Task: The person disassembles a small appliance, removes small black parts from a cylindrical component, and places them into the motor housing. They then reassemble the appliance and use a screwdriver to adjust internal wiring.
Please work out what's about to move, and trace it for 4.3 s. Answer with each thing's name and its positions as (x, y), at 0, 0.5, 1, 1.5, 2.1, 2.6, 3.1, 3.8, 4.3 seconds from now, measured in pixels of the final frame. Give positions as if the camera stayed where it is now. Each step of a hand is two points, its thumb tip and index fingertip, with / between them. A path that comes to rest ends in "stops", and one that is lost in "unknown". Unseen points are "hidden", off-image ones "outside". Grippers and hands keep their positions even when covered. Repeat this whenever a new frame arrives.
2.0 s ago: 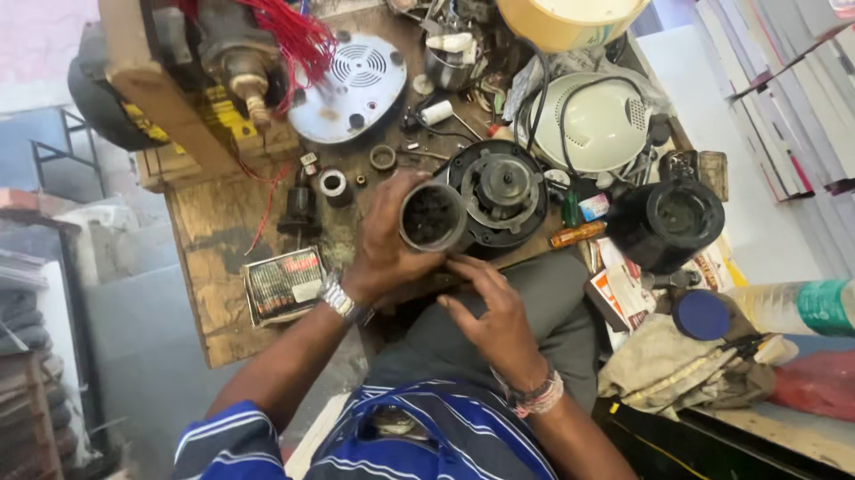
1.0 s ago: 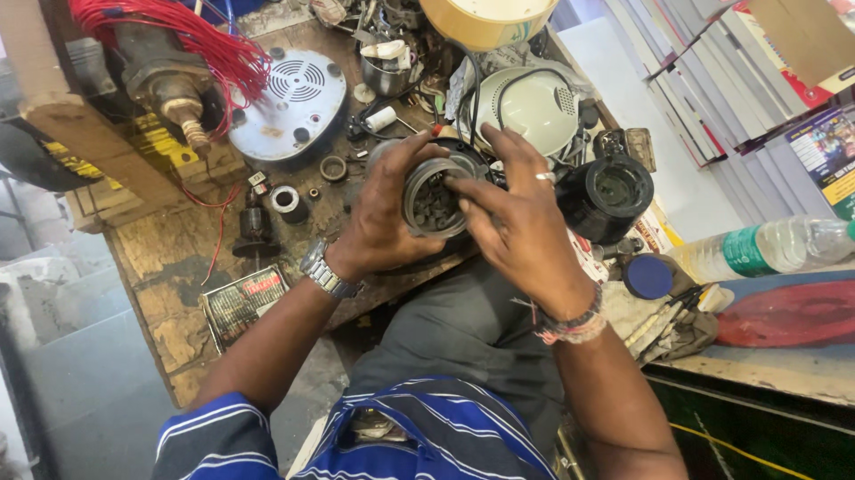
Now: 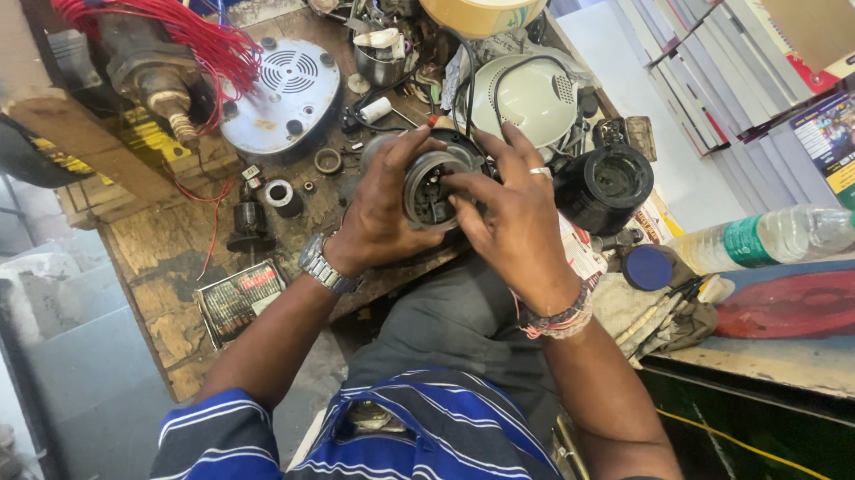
clear plastic jar of small black parts: (438, 192) (438, 191) (436, 191) (426, 184) (429, 185) (426, 199) (506, 297) (505, 277) (505, 274)
left hand: (444, 229)/(423, 128) (443, 228)/(426, 134) (445, 228)/(421, 135) (438, 223)/(401, 118) (436, 221)/(410, 122) (441, 235)/(406, 135) (512, 343)/(508, 235) (505, 328)/(502, 219) (510, 314)/(499, 208)
right hand: (458, 207)/(449, 180) (434, 213)/(431, 196) (432, 214)/(432, 193) (481, 178)/(488, 163) (500, 176)/(504, 158) (444, 220)/(444, 189) (492, 334)/(537, 268) (491, 318)/(536, 263) (492, 307)/(533, 255)

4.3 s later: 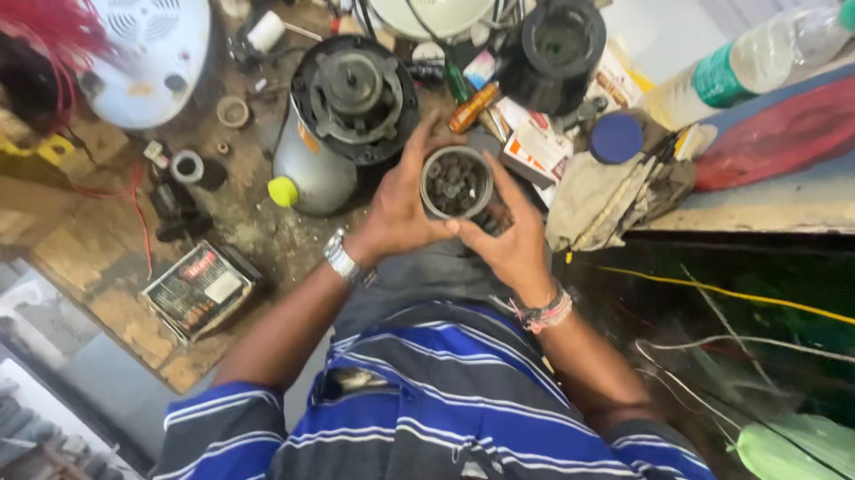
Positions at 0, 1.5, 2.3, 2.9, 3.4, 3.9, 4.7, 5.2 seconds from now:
clear plastic jar of small black parts: (456, 184) (475, 192) (467, 173) (467, 177) (470, 183) (468, 177) stops
left hand: (471, 225)/(430, 110) (482, 231)/(436, 97) (471, 210)/(431, 85) (472, 219)/(435, 80) (467, 224)/(446, 88) (479, 227)/(434, 82) (466, 218)/(425, 86) (465, 215)/(423, 85)
right hand: (450, 222)/(482, 155) (457, 226)/(522, 150) (455, 209)/(512, 140) (489, 197)/(502, 160) (468, 199)/(471, 179) (456, 227)/(501, 143) (454, 218)/(508, 152) (456, 213)/(521, 143)

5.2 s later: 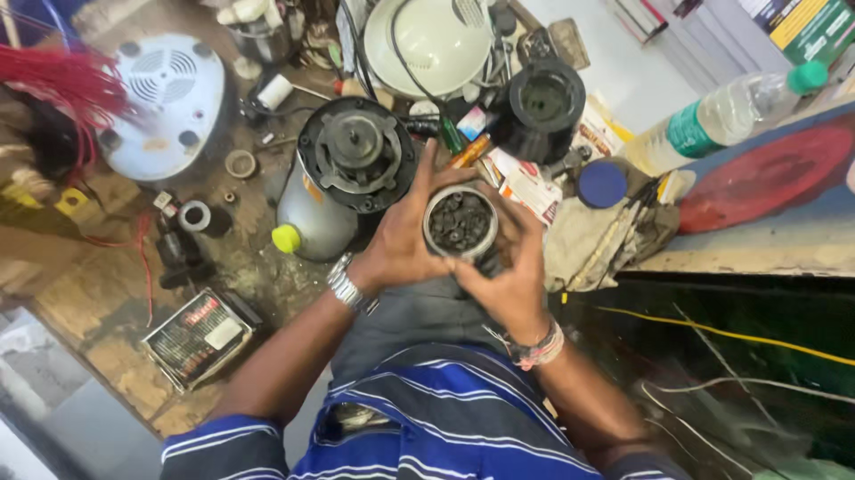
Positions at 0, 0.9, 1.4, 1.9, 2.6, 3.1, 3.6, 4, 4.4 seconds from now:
clear plastic jar of small black parts: (461, 223) (467, 231) (467, 227) (466, 227) (466, 226) (471, 224) (386, 266) (271, 271) (279, 282)
small black rubber bush: hidden hidden hidden hidden hidden hidden (501, 220) (435, 187) (427, 153)
left hand: (461, 258)/(419, 141) (465, 269)/(443, 147) (469, 266)/(436, 141) (470, 265)/(431, 139) (472, 262)/(431, 138) (470, 260)/(444, 148) (407, 307)/(354, 192) (313, 289)/(238, 233) (346, 210)/(295, 132)
right hand: (452, 257)/(511, 193) (477, 233)/(474, 213) (485, 234)/(485, 216) (508, 224)/(507, 210) (486, 238)/(482, 218) (464, 226)/(466, 213) (498, 229)/(515, 219) (433, 194)/(438, 179) (425, 160)/(426, 144)

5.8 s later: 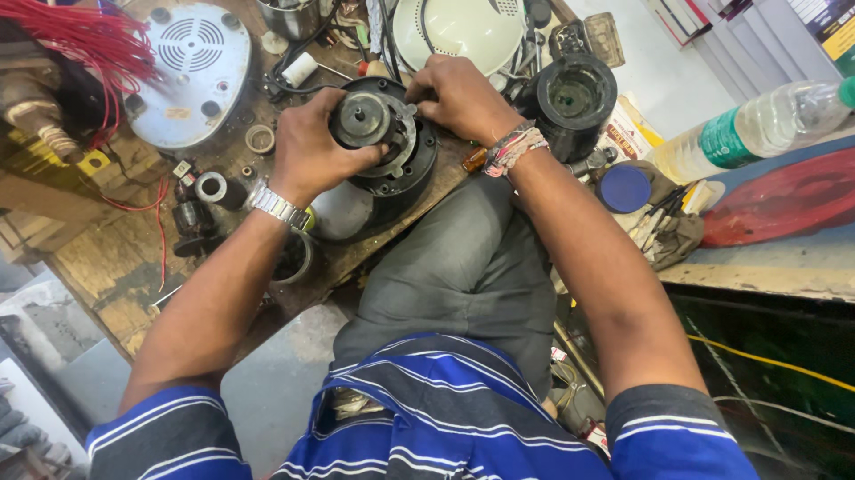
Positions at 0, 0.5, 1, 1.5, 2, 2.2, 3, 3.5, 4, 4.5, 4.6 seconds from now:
small black rubber bush: hidden (420, 127) (423, 108) (425, 88) (413, 107) (412, 109) (416, 107) (414, 105) (413, 103) (410, 105) hidden
left hand: (382, 147)/(350, 101) (385, 148)/(349, 102) (386, 158)/(357, 86) (387, 157)/(363, 103) (386, 153)/(355, 98) (386, 153)/(355, 96) (385, 155)/(374, 54) (386, 153)/(403, 102) (387, 144)/(382, 95) stops
right hand: (424, 110)/(414, 97) (426, 137)/(427, 122) (406, 95)/(392, 83) (428, 99)/(422, 69) (420, 115)/(417, 99) (421, 115)/(416, 98) (419, 120)/(411, 95) (424, 116)/(413, 95) (417, 111)/(413, 94) (414, 116)/(410, 90) (418, 119)/(416, 90)

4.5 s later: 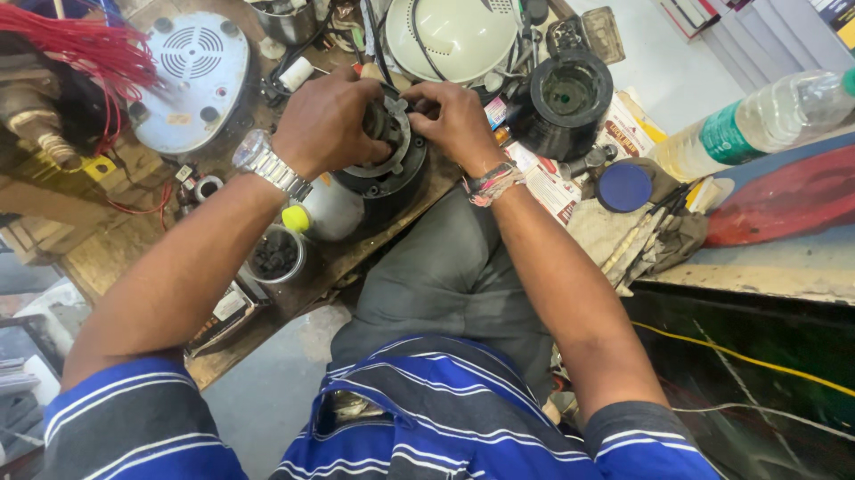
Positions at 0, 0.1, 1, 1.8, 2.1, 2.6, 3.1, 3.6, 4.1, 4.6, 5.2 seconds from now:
black appliance housing with metal motor: (379, 140) (378, 141) (378, 139) (377, 139) (373, 137) (346, 123) (345, 129) (352, 129) stops
left hand: (382, 149)/(376, 99) (382, 151)/(375, 100) (377, 150)/(367, 95) (371, 154)/(368, 99) (375, 151)/(371, 100) (340, 137)/(346, 75) (340, 158)/(346, 62) (310, 154)/(306, 92) (312, 156)/(318, 107) (361, 148)/(347, 79) (353, 148)/(340, 85)
right hand: (411, 118)/(407, 92) (415, 120)/(413, 91) (412, 115)/(403, 97) (409, 116)/(403, 92) (415, 110)/(402, 92) (387, 158)/(397, 94) (399, 108)/(393, 88) (399, 122)/(401, 98) (410, 126)/(408, 102) (404, 123)/(400, 101) (401, 121)/(397, 99)

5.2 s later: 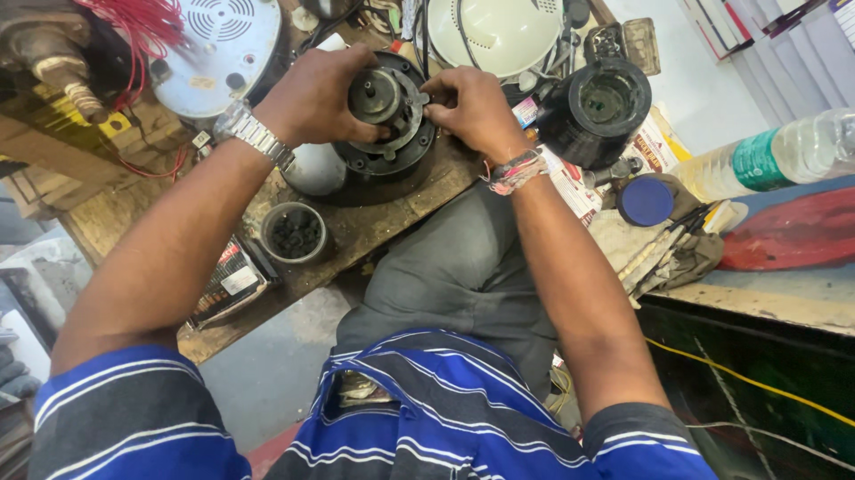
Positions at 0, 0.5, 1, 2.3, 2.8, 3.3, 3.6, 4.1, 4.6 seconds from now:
black appliance housing with metal motor: (383, 113) (382, 115) (375, 110) (380, 108) (384, 112) (386, 107) (388, 111) (386, 108) (407, 105)
left hand: (380, 133)/(374, 66) (381, 139)/(382, 60) (374, 131)/(363, 51) (378, 129)/(370, 62) (378, 136)/(384, 47) (341, 127)/(343, 55) (341, 131)/(348, 53) (333, 170)/(327, 58) (376, 174)/(344, 66)
right hand: (429, 111)/(427, 87) (441, 118)/(437, 99) (429, 105)/(424, 82) (424, 93)/(430, 82) (433, 101)/(450, 99) (438, 101)/(442, 74) (437, 107)/(454, 77) (436, 134)/(444, 98) (448, 159)/(467, 89)

